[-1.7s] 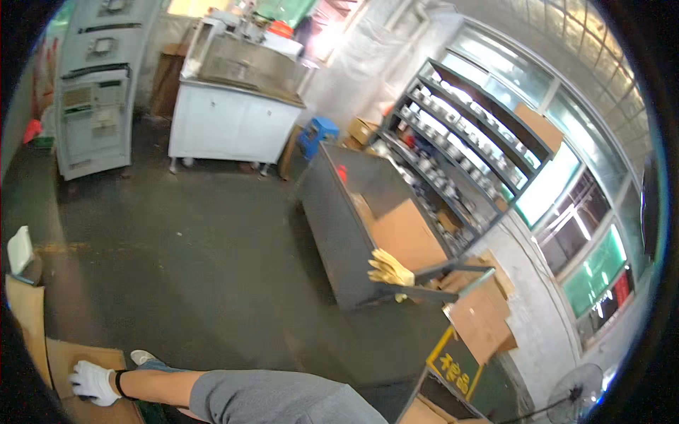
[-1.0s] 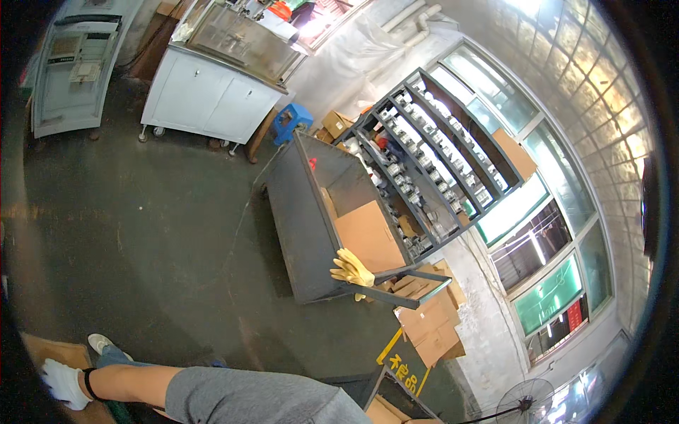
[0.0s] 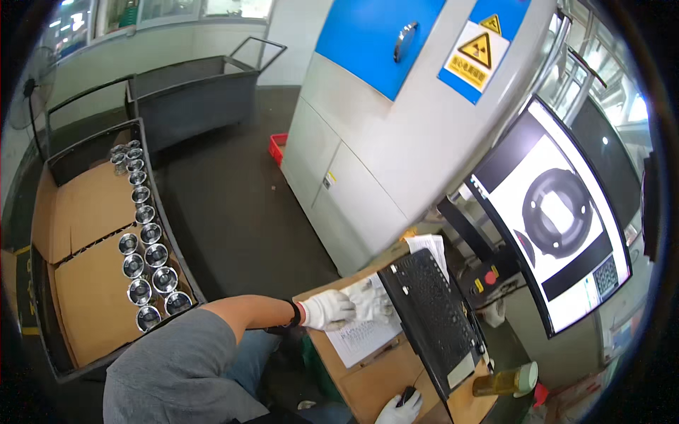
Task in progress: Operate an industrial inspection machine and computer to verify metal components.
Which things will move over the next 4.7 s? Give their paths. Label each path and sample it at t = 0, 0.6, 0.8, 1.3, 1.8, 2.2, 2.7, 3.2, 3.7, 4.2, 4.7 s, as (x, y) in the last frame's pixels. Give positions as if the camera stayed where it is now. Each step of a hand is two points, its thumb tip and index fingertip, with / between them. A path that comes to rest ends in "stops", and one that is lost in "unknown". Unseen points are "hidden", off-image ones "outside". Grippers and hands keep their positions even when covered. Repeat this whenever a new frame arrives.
left hand: (342, 323)/(349, 316) (334, 310)/(345, 306) (326, 294)/(338, 290) (331, 283)/(343, 278) (339, 299)/(354, 291) (300, 389)/(311, 387) (288, 365)/(297, 362) (333, 313)/(344, 295) (337, 315)/(343, 303) (333, 313)/(341, 301) (332, 311)/(341, 299)
right hand: (398, 394)/(417, 389) (393, 389)/(412, 383) (391, 382)/(410, 376) (393, 378)/(415, 374) outside outside outside (388, 383)/(412, 380) (393, 387)/(412, 382) (392, 386)/(409, 380) (392, 386)/(407, 380)

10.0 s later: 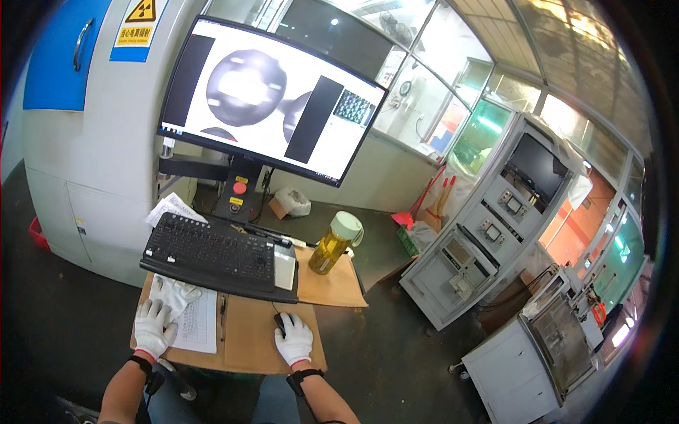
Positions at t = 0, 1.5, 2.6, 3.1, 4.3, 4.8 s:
left hand: (172, 327)/(166, 313) (166, 340)/(160, 324) (169, 344)/(160, 332) (173, 330)/(166, 316) unknown

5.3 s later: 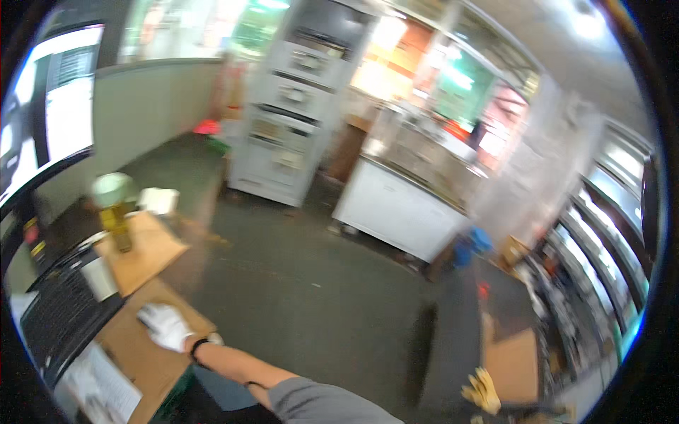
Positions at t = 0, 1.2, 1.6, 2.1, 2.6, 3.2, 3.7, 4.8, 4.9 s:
black computer mouse: (146, 317) (158, 313) stops
right hand: (152, 329)/(142, 313) (159, 320)/(150, 304) stops

